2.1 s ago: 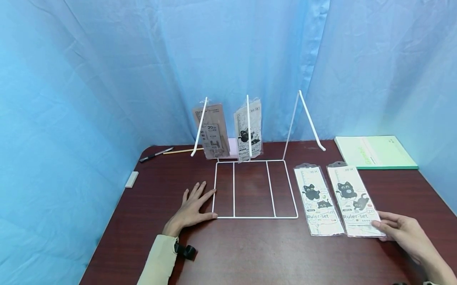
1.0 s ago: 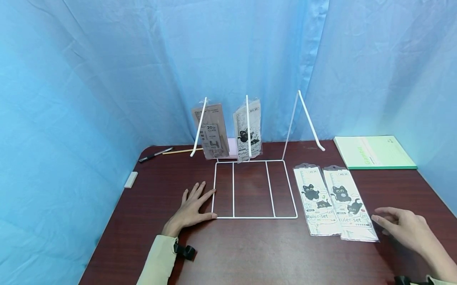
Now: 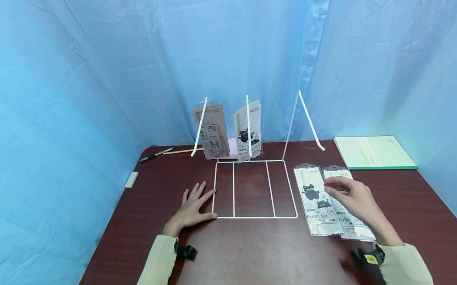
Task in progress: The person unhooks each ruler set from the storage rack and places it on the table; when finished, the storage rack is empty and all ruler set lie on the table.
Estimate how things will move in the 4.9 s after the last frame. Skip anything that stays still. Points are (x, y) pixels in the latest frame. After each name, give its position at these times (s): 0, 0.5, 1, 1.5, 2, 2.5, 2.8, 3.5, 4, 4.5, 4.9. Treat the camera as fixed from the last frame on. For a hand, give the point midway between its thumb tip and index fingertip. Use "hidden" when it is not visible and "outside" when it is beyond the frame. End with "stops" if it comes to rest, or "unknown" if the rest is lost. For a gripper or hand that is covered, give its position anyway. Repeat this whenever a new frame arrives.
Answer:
black cat ruler set pack: (247, 131) (247, 131) (247, 131) (247, 131) (247, 131) (247, 131) (247, 131) (247, 133) (247, 136) (247, 140) (247, 143)
right hand: (327, 184) (303, 172) (284, 161) (274, 154) (269, 151) (265, 151) (264, 152) (258, 150) (255, 154) (257, 161) (257, 165)

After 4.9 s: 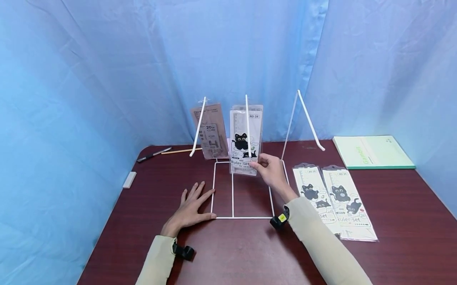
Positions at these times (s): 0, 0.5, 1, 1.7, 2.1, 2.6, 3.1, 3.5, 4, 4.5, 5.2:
black cat ruler set pack: (246, 142) (245, 147) (246, 151) (246, 157) (247, 160) (247, 163) (247, 168) (248, 171) (250, 175) (250, 180) (250, 185)
right hand: (257, 165) (257, 169) (257, 172) (257, 176) (257, 180) (258, 183) (258, 187) (260, 191) (263, 197) (263, 201) (265, 207)

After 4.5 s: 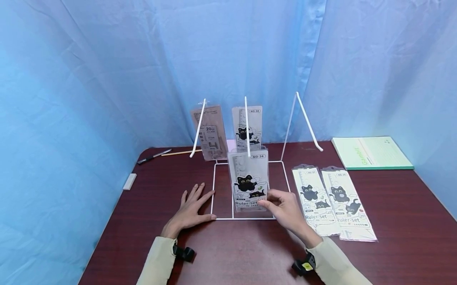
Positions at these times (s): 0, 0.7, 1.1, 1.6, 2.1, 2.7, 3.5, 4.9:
black cat ruler set pack: (249, 180) (250, 186) (252, 190) (260, 194) (277, 196) (295, 190) (316, 186) (369, 181)
right hand: (263, 202) (264, 207) (266, 211) (272, 212) (286, 214) (307, 219) (327, 217) (375, 201)

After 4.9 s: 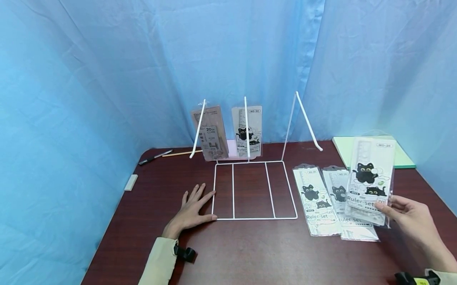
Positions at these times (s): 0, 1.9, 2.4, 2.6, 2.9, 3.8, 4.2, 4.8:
black cat ruler set pack: (370, 180) (384, 206) stops
right hand: (376, 201) (407, 213) (408, 215) (409, 212) (394, 192) (327, 178) (306, 171) (281, 162)

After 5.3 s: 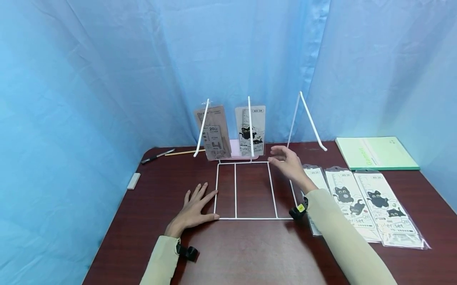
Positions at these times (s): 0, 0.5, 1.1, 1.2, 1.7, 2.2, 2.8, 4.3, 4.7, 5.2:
black cat ruler set pack: (251, 131) (251, 131) (250, 132) (250, 132) (250, 137) (251, 140) (251, 143) (253, 154) (253, 158) (254, 163)
right hand: (273, 153) (266, 147) (260, 145) (259, 147) (258, 153) (259, 157) (260, 161) (262, 172) (263, 177) (264, 181)

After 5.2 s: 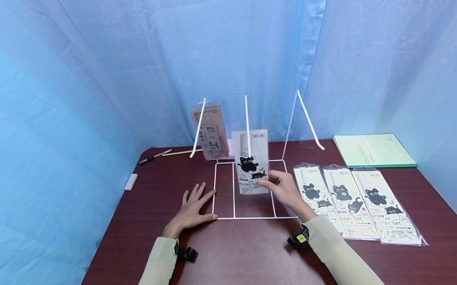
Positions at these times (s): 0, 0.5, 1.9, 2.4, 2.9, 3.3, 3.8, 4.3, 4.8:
black cat ruler set pack: (251, 162) (252, 168) (253, 183) (254, 188) (254, 193) (255, 197) (266, 190) (282, 186) (297, 182)
right hand: (262, 180) (263, 185) (266, 202) (267, 205) (268, 211) (272, 215) (282, 211) (293, 206) (307, 204)

